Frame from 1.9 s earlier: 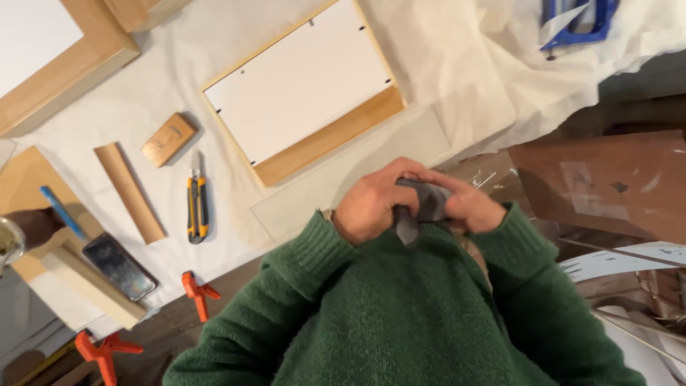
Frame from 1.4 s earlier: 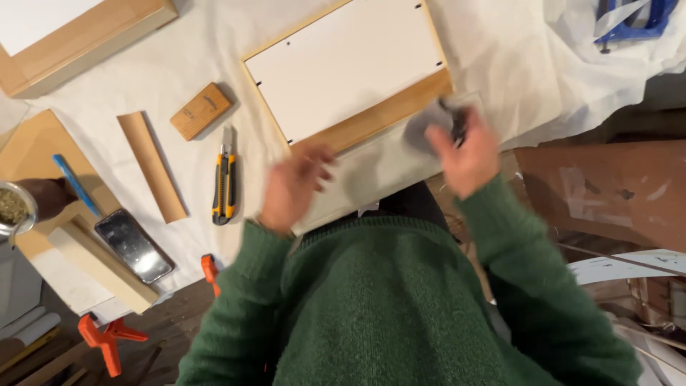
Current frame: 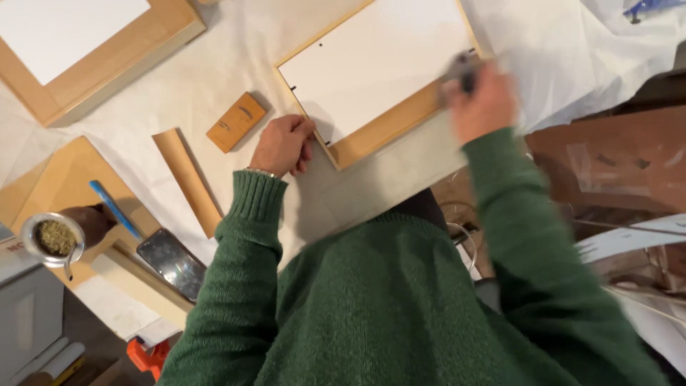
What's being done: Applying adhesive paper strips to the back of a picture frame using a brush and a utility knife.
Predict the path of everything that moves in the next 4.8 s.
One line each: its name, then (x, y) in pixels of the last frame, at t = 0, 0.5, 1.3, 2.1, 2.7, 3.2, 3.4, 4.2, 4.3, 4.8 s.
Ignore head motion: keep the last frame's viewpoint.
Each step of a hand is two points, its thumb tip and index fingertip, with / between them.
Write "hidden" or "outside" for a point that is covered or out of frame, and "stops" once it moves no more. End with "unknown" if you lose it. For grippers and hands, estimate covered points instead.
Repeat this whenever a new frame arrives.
grey cloth: (461, 75) (396, 136) (331, 176) (441, 118) (564, 39) outside stops
small wooden picture frame with white backing: (381, 70) (381, 71) (380, 65) (381, 68) (384, 64) (409, 46) (397, 53) (408, 46) (391, 47) (374, 56)
left hand: (309, 122)/(316, 132) (311, 121)/(314, 140) (309, 125)/(312, 142) (309, 122)/(313, 139) (309, 126)/(314, 142) (332, 31)/(325, 55) outside/(372, 19) (377, 32)/(395, 89) (370, 58)/(401, 91) (380, 97)/(415, 102)
right hand: (446, 94)/(461, 84) (422, 116)/(417, 97) (346, 162)/(330, 153) (429, 117)/(429, 105) (554, 48)/outside (564, 57)/(548, 96) (469, 83)/(448, 120) outside/(452, 37) outside/(429, 27) (333, 35)/(353, 34)

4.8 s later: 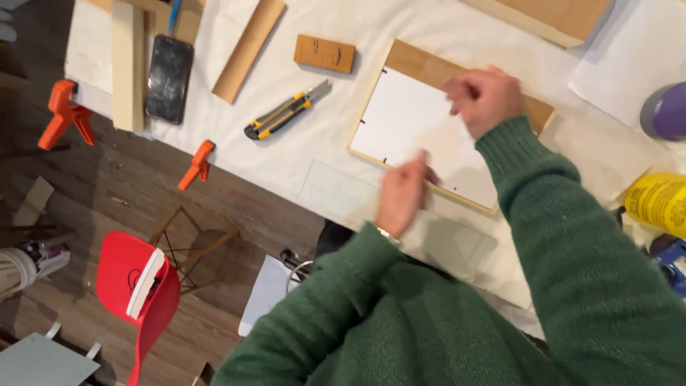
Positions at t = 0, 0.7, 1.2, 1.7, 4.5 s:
small wooden picture frame with white backing: (450, 127) (454, 134) (446, 140) stops
left hand: (422, 153)/(435, 183) (351, 117)/(361, 139) (94, 195)/(126, 147) outside unknown
right hand: (445, 85)/(455, 100) (550, 188)/(522, 202) (184, 238)/(191, 176) outside outside

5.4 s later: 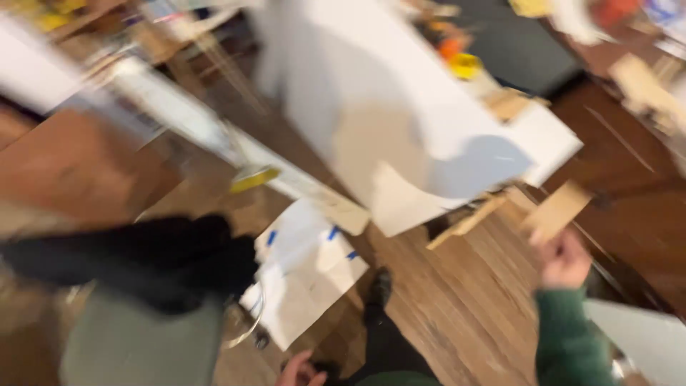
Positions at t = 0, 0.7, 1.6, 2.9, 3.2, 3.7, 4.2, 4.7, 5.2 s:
roll of brown paper tape: (556, 212) outside outside outside outside outside outside outside outside
left hand: (321, 373)/(307, 354) outside outside outside outside outside outside outside outside
right hand: (540, 234)/(544, 236) outside outside outside outside outside outside outside outside

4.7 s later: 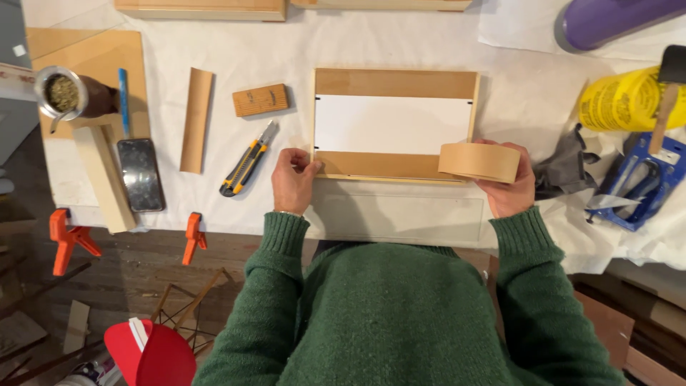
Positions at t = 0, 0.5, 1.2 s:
roll of brown paper tape: (479, 162) (508, 165) (509, 166)
left hand: (317, 163)/(304, 156) (316, 161)/(303, 156) (268, 163)/(245, 145)
right hand: (472, 181)/(497, 149) (501, 182)/(522, 152) (514, 201)/(563, 164)

